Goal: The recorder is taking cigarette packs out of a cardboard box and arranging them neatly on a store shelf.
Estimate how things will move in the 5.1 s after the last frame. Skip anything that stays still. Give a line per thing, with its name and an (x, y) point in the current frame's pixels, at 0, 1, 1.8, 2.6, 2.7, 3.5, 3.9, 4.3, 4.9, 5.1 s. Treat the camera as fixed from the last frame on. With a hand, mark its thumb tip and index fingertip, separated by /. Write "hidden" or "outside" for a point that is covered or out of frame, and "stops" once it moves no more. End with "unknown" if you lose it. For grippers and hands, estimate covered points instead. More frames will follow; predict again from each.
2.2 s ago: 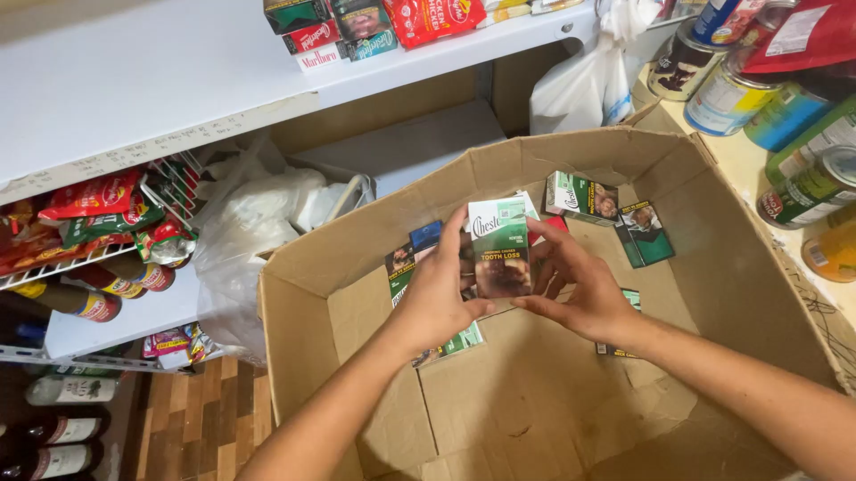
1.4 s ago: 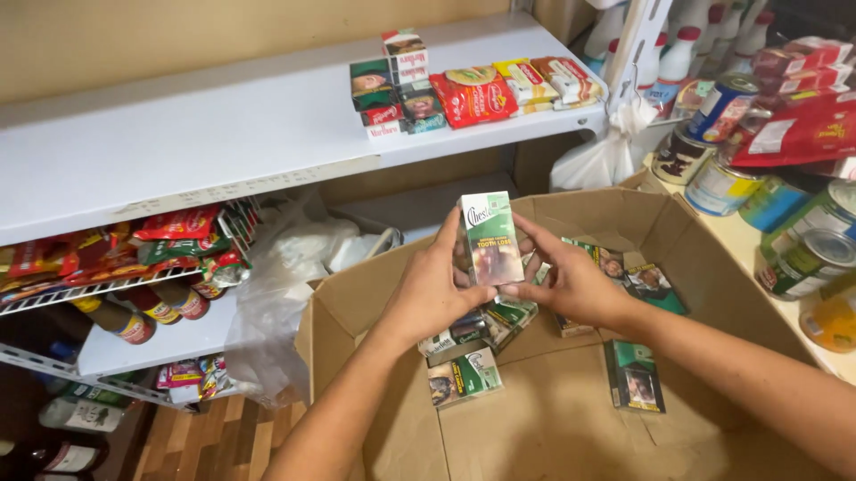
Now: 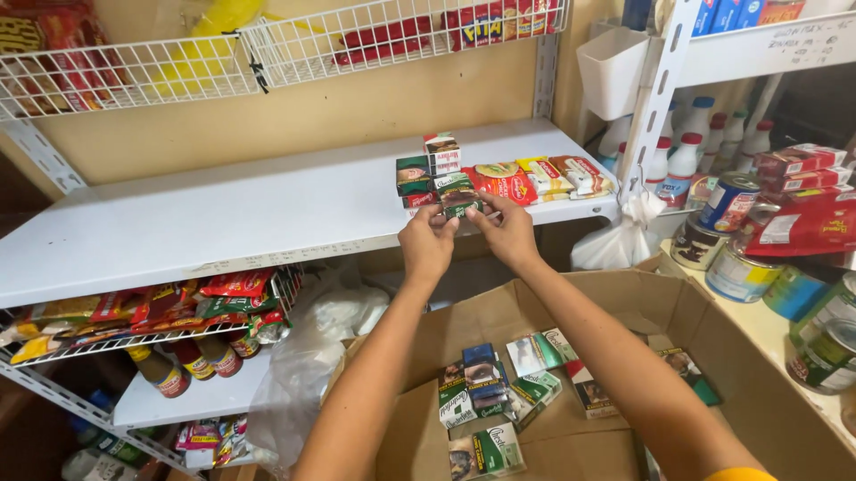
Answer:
green and white Chesterfield pack (premature birth warning): (532, 397) (532, 397) (532, 397) (532, 397) (532, 397) (541, 395) (546, 390) (543, 372) (555, 352) (539, 337)
left hand: (455, 221)/(442, 208) (447, 216)/(441, 203) (459, 221)/(448, 199) (532, 379)/(534, 355) (532, 394)/(534, 372) (537, 432)/(513, 397) (525, 413)/(540, 382) (549, 404)/(528, 345) (546, 402)/(517, 322) (537, 391)/(518, 325)
right hand: (469, 213)/(478, 193) (469, 217)/(471, 189) (469, 225)/(475, 190) (572, 350)/(560, 328) (579, 370)/(567, 347) (566, 423)/(558, 405) (559, 432)/(557, 412) (559, 405)/(559, 396) (584, 360)/(581, 334) (564, 373)/(559, 318)

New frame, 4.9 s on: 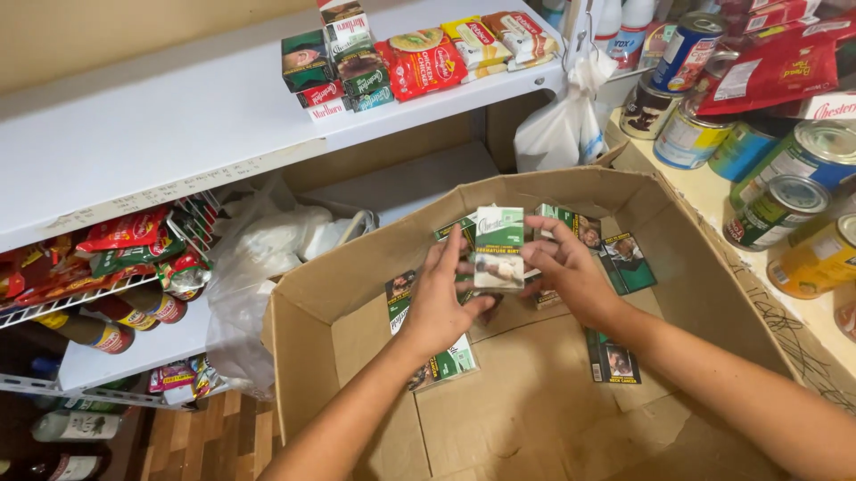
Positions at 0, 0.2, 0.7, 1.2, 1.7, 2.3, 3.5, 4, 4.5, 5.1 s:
green and white Chesterfield pack (premature birth warning): (499, 249) (479, 236) (393, 129) (363, 73) (357, 69) (345, 45) (353, 57) stops
left hand: (493, 301)/(457, 223) (483, 292)/(457, 227) (399, 185)/(371, 144) (362, 114)/(346, 95) (352, 102)/(343, 100) (355, 109)/(348, 78) (327, 106)/(270, 66) (357, 133)/(335, 72) (366, 144)/(345, 82) (457, 318)/(466, 291)
right hand: (530, 251)/(526, 223) (509, 270)/(501, 211) (416, 173)/(418, 111) (380, 100)/(383, 58) (373, 87)/(384, 48) (379, 121)/(381, 50) (375, 136)/(351, 59) (375, 136)/(362, 57) (383, 135)/(371, 57) (511, 291)/(488, 250)

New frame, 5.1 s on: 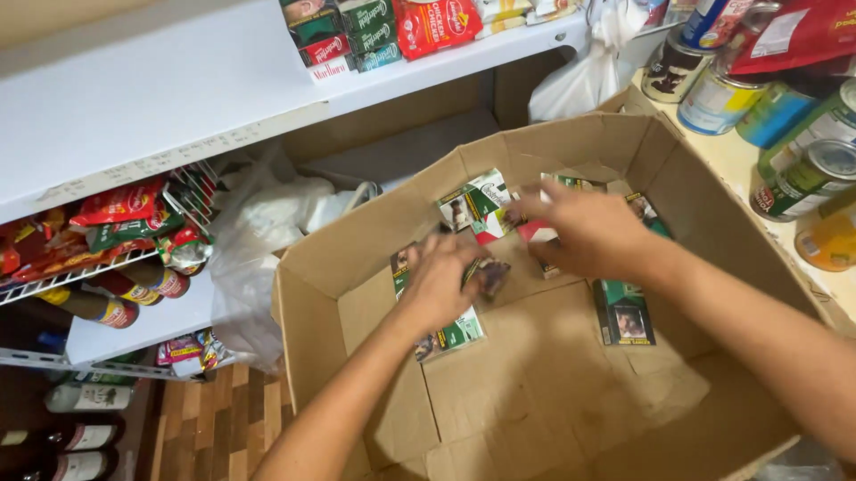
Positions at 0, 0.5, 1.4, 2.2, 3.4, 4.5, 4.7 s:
green and white Chesterfield pack: (449, 335) (449, 335) (449, 335) (452, 347) (410, 372) (358, 356) (345, 367)
red and white Marlboro pack: (542, 247) (542, 247) (542, 247) (542, 247) (483, 285) (427, 305) (404, 309)
large open cardboard box: (535, 321) (535, 321) (535, 321) (535, 321) (486, 363) (411, 396) (385, 408)
left hand: (476, 284)/(485, 257) (470, 318)/(487, 303) (383, 219)/(388, 206) (467, 377)/(455, 333) (422, 388)/(417, 337) (382, 379)/(370, 323) (356, 385)/(349, 343)
right hand: (534, 254)/(510, 213) (550, 293)/(534, 241) (542, 274)/(533, 229) (534, 284)/(520, 237) (485, 307)/(475, 261) (447, 319)/(439, 270) (425, 328)/(416, 276)

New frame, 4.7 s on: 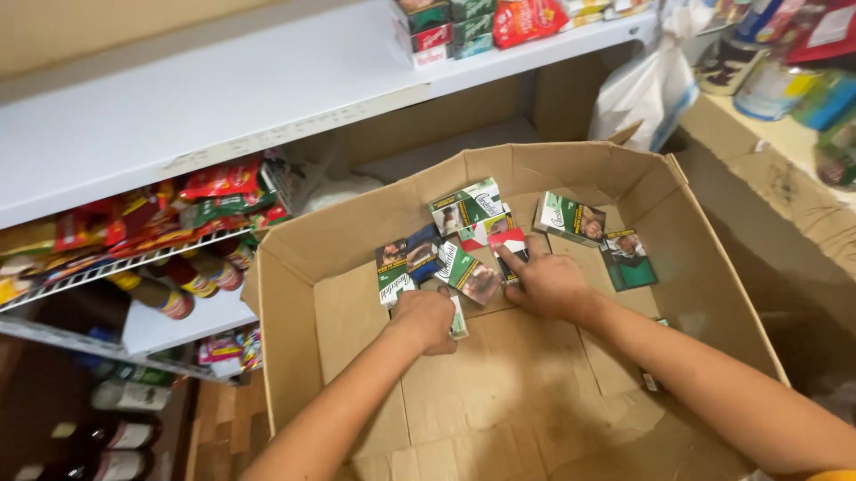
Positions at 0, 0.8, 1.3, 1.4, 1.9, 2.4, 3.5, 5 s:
green and white Chesterfield pack: (447, 318) (454, 289) (444, 248) (442, 236) (424, 139) (437, 76) (425, 58) (425, 55)
red and white Marlboro pack: (511, 258) (503, 243) (469, 209) stops
large open cardboard box: (508, 334) (504, 329) (498, 313) stops
left hand: (446, 344)/(435, 309) (481, 302)/(452, 279) (442, 248)/(442, 221) (443, 262)/(436, 212) (431, 191)/(402, 140) (438, 115)/(420, 86) (419, 83)/(406, 73) (431, 122)/(407, 72)
right hand: (509, 291)/(498, 246) (501, 286)/(492, 244) (463, 295)/(459, 220) (465, 279)/(460, 216) (445, 185)/(444, 139) (452, 108)/(458, 82) (449, 86)/(454, 68) (445, 111)/(443, 59)

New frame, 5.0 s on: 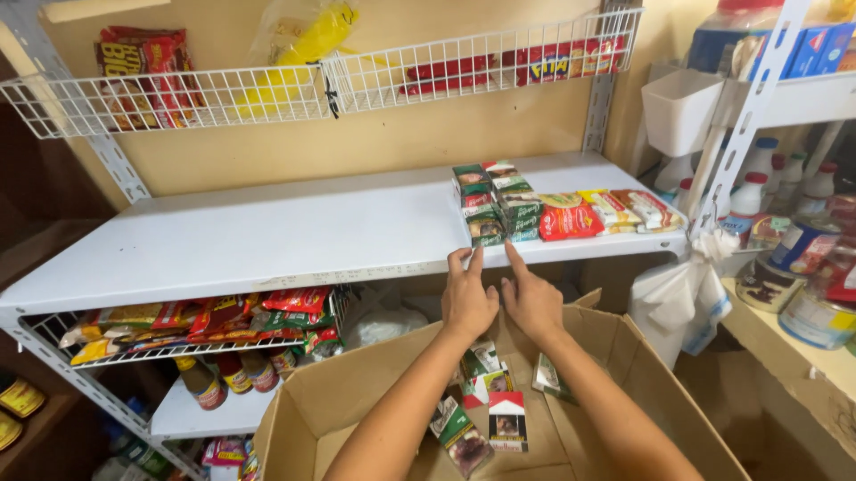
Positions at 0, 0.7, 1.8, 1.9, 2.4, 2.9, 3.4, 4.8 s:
dark green and black cigarette pack: outside outside outside outside outside outside outside (497, 254)
dark green cigarette pack (portrait warning): (609, 461) (609, 461) outside outside outside (590, 440) (496, 377) (496, 377)
left hand: (491, 291)/(476, 247) (490, 426)/(499, 391) outside outside outside outside outside (491, 287)/(478, 256)
right hand: (505, 282)/(510, 240) (560, 389)/(552, 369) outside/(680, 465) (659, 475)/(676, 452) (657, 452)/(658, 444) (610, 436)/(635, 445) outside (504, 284)/(512, 248)

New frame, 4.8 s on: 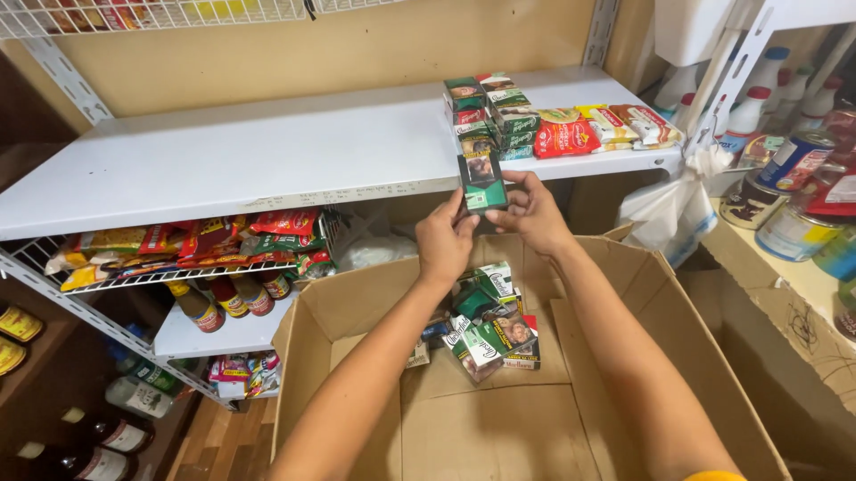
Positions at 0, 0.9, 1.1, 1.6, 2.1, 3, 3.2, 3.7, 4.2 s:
dark green and black cigarette pack: (481, 182) (480, 145) (480, 143) (477, 132) (476, 130) (486, 134) stops
left hand: (476, 219)/(464, 187) (470, 173)/(460, 170) (471, 172)/(464, 165) (471, 177)/(466, 156) (473, 183)/(464, 154) (475, 189)/(464, 154) (473, 231)/(472, 197) (501, 364)/(501, 321) (488, 357)/(500, 314)
right hand: (490, 217)/(500, 180) (495, 173)/(508, 161) (495, 174)/(505, 161) (490, 181)/(498, 153) (487, 186)/(498, 153) (492, 188)/(503, 153) (509, 194)/(510, 172) (521, 347)/(516, 301) (536, 366)/(525, 313)

